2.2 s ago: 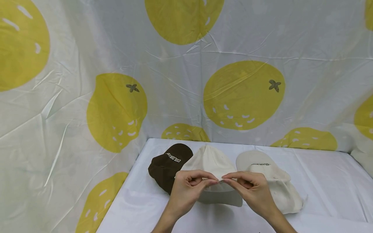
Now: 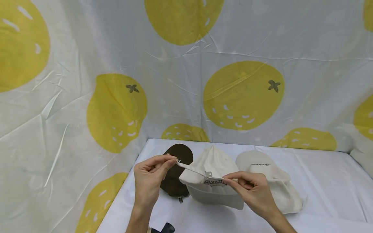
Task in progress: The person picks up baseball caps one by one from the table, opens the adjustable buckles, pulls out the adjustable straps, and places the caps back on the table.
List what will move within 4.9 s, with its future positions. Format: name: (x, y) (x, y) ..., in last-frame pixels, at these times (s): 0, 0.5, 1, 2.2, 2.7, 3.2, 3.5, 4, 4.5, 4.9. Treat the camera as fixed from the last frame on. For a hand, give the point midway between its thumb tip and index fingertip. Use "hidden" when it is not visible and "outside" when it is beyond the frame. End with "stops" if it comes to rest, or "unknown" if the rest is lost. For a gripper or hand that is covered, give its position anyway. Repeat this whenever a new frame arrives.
cream COLORADO baseball cap: (212, 176) (212, 176) (213, 176) (215, 177) (219, 177) stops
left hand: (171, 161) (171, 161) (171, 160) (175, 162) (199, 170) (207, 170) (209, 170) (210, 170) (206, 167) (205, 167)
right hand: (222, 183) (222, 182) (223, 180) (227, 174) (230, 171) (231, 169) (231, 169) (229, 170) (227, 174) (225, 175)

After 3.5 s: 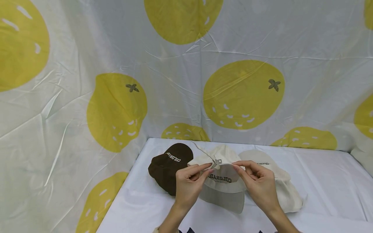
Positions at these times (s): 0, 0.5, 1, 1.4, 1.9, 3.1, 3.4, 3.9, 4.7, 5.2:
left hand: (209, 170) (210, 169) (205, 166) (205, 167) (207, 170) (216, 179) (217, 179) (215, 179) (209, 174) (200, 170)
right hand: (230, 168) (229, 170) (227, 173) (225, 175) (226, 175) (227, 180) (228, 180) (232, 177) (241, 168) (244, 165)

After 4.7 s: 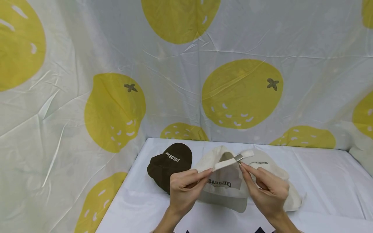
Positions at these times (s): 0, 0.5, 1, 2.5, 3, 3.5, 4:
left hand: (207, 174) (198, 170) (194, 167) (199, 171) (203, 176) (203, 176) (199, 171)
right hand: (239, 168) (242, 165) (243, 163) (239, 167) (233, 173) (231, 174) (227, 180)

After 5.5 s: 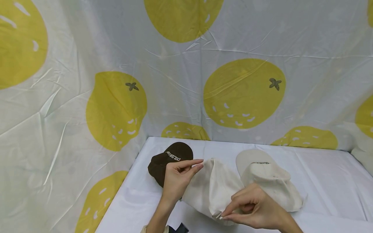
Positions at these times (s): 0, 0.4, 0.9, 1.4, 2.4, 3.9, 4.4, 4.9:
cream COLORADO baseball cap: (213, 189) (213, 194) (213, 196) (213, 197) (213, 201) (219, 205) stops
left hand: (200, 165) (202, 167) (205, 169) (207, 170) (210, 176) stops
right hand: (222, 220) (221, 225) (220, 229) (221, 231) outside (222, 178) stops

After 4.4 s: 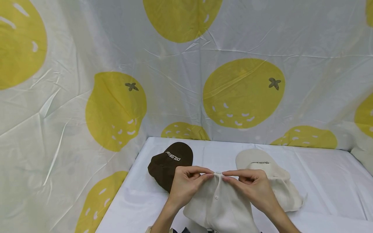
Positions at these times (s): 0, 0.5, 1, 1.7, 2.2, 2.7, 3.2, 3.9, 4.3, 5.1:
cream COLORADO baseball cap: (218, 205) (218, 205) (220, 204) (223, 176) (219, 160) (217, 174) stops
left hand: (210, 176) (211, 177) (214, 175) (215, 152) (212, 140) (210, 158) (210, 166) (208, 170) (210, 169) (247, 172)
right hand: (221, 178) (222, 178) (224, 177) (224, 153) (219, 141) (217, 159) (217, 166) (217, 171) (224, 172) (261, 168)

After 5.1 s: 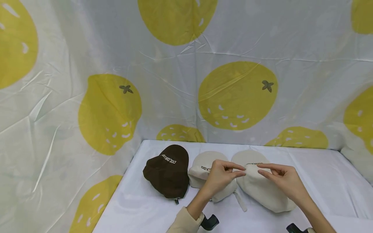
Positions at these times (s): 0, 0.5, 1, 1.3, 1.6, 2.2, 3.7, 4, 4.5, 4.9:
off-white baseball cap with script lettering: (265, 181) (265, 181) (265, 181) (265, 182) (265, 182) (266, 182) (271, 210) (269, 214) (260, 219) (245, 216)
left hand: (243, 173) (259, 177) (261, 179) (260, 180) (261, 181) (261, 180) (262, 183) (260, 188) (252, 196) (236, 190)
right hand: (256, 169) (274, 174) (278, 180) (276, 181) (275, 183) (276, 183) (283, 188) (284, 191) (275, 197) (257, 191)

